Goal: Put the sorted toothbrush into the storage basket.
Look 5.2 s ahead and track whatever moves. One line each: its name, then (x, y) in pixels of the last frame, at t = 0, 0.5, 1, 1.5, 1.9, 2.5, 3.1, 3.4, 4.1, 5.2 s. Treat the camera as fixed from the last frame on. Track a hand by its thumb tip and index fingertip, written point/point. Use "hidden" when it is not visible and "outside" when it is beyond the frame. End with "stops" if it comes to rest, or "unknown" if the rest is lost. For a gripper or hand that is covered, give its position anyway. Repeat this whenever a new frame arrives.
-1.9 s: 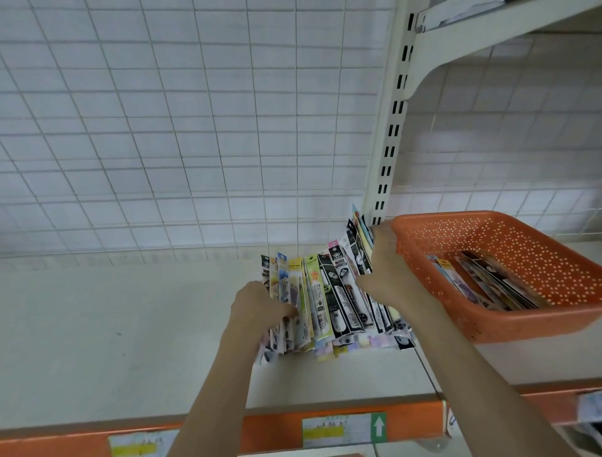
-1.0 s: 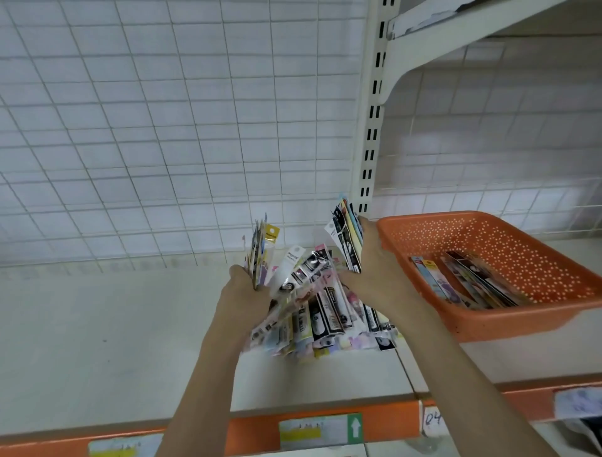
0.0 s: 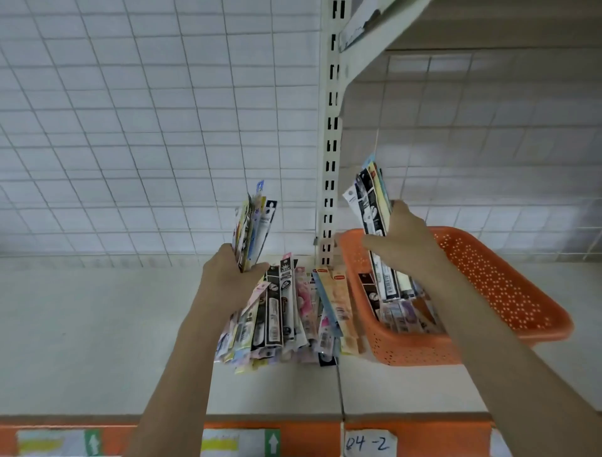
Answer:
bunch of black, white and blue toothbrush packs: (379, 231) (429, 283) (454, 301) stops
bunch of assorted toothbrush packs with yellow tab: (248, 250) (305, 253) (350, 246) (399, 268) (411, 290) (421, 290) (397, 295) stops
left hand: (263, 260)/(243, 264) (323, 251)/(299, 269) (362, 243)/(347, 264) (418, 254)/(389, 251) (413, 296)/(383, 264) (436, 294)/(411, 270) (324, 294)/(322, 285) (221, 316)/(217, 303) (220, 311)/(213, 298) (234, 319)/(216, 315)
right hand: (361, 237)/(379, 214) (417, 287)/(426, 240) (442, 272)/(436, 258) (508, 318)/(504, 303) (504, 309)/(496, 301) (524, 288)/(513, 279) (406, 259)/(393, 249) (302, 287)/(295, 279) (307, 295)/(319, 277) (309, 306)/(316, 278)

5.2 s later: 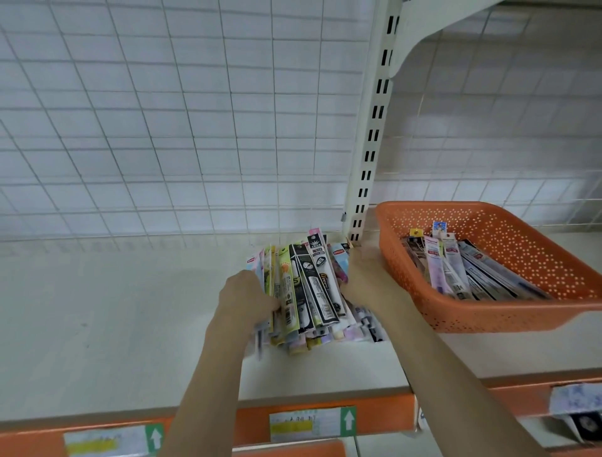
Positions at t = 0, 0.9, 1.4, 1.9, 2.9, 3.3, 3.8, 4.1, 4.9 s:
bunch of pink and blue toothbrush packs: (350, 287) (350, 282) (359, 269) (348, 263) (480, 244) (471, 262) (486, 267) stops
bunch of yellow-green and pink toothbrush packs: (265, 294) (263, 290) (251, 273) (243, 265) (359, 219) (396, 210) (430, 214) (415, 254) (437, 262)
left hand: (276, 300)/(260, 297) (267, 295)/(259, 295) (255, 283)/(238, 273) (250, 278)/(241, 266) (374, 232)/(361, 223) (414, 218)/(396, 209) (455, 214)/(434, 207) (444, 254)/(406, 224) (477, 230)/(449, 226)
right hand: (349, 283)/(352, 255) (349, 284)/(353, 244) (363, 274)/(372, 237) (341, 264)/(346, 216) (476, 241)/(487, 199) (464, 263)/(466, 253) (553, 262)/(544, 261) (537, 268)/(528, 265) (577, 230)/(559, 224)

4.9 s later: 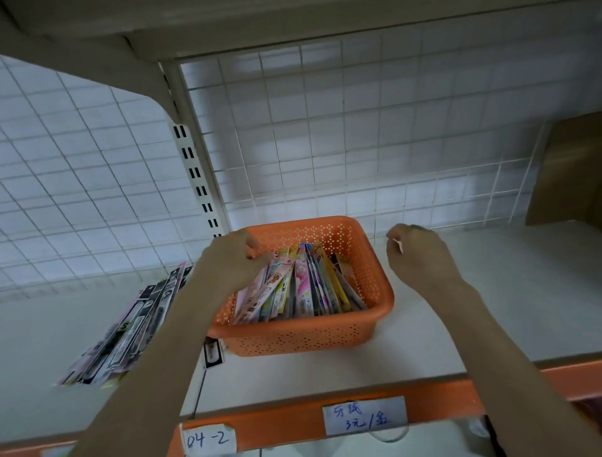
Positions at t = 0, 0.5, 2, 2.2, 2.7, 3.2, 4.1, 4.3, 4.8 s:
bunch of black and green toothbrush packs: hidden hidden (132, 330) (127, 330) (99, 322) (69, 327) (77, 335) (85, 344) (95, 324)
bunch of black and white toothbrush packs with pink tab: hidden hidden (181, 321) (178, 322) (158, 320) (158, 324) (189, 315) (197, 310) (182, 287)
left hand: (275, 251)/(260, 248) (135, 312)/(137, 317) (146, 331)/(129, 317) (130, 339)/(127, 313) (102, 328)/(94, 319) (65, 340)/(59, 329) (79, 343)/(69, 336) (89, 358)/(72, 349) (89, 342)/(79, 330)
right hand: (394, 236)/(389, 231) (207, 278)/(214, 274) (172, 297)/(202, 311) (170, 297)/(200, 305) (122, 305)/(183, 290) (121, 312)/(177, 286) (174, 326)/(193, 285) (182, 323)/(203, 295) (166, 300)/(176, 286)

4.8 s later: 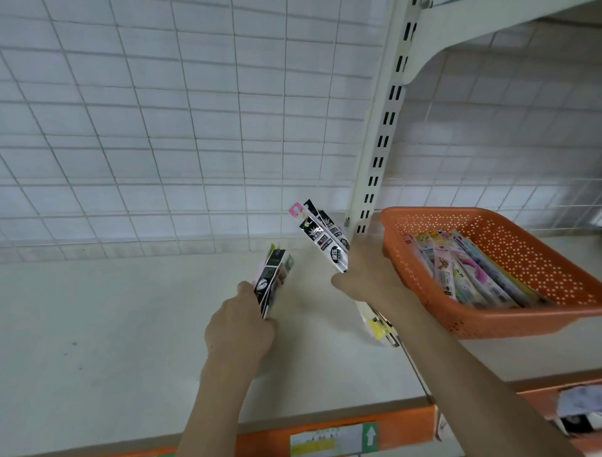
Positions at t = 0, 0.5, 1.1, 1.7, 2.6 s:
bunch of black and green toothbrush packs: (267, 297) (289, 234) (389, 216) (458, 214) (448, 265)
bunch of black and white toothbrush packs with pink tab: (346, 264) (427, 159) (493, 252) (479, 270) (479, 270)
left hand: (262, 316)/(250, 302) (297, 251)/(286, 231) (395, 235)/(390, 212) (470, 228)/(456, 209) (470, 267)/(427, 228)
right hand: (337, 277)/(351, 262) (415, 188)/(433, 156) (486, 264)/(500, 215) (526, 234)/(518, 230) (542, 281)/(532, 282)

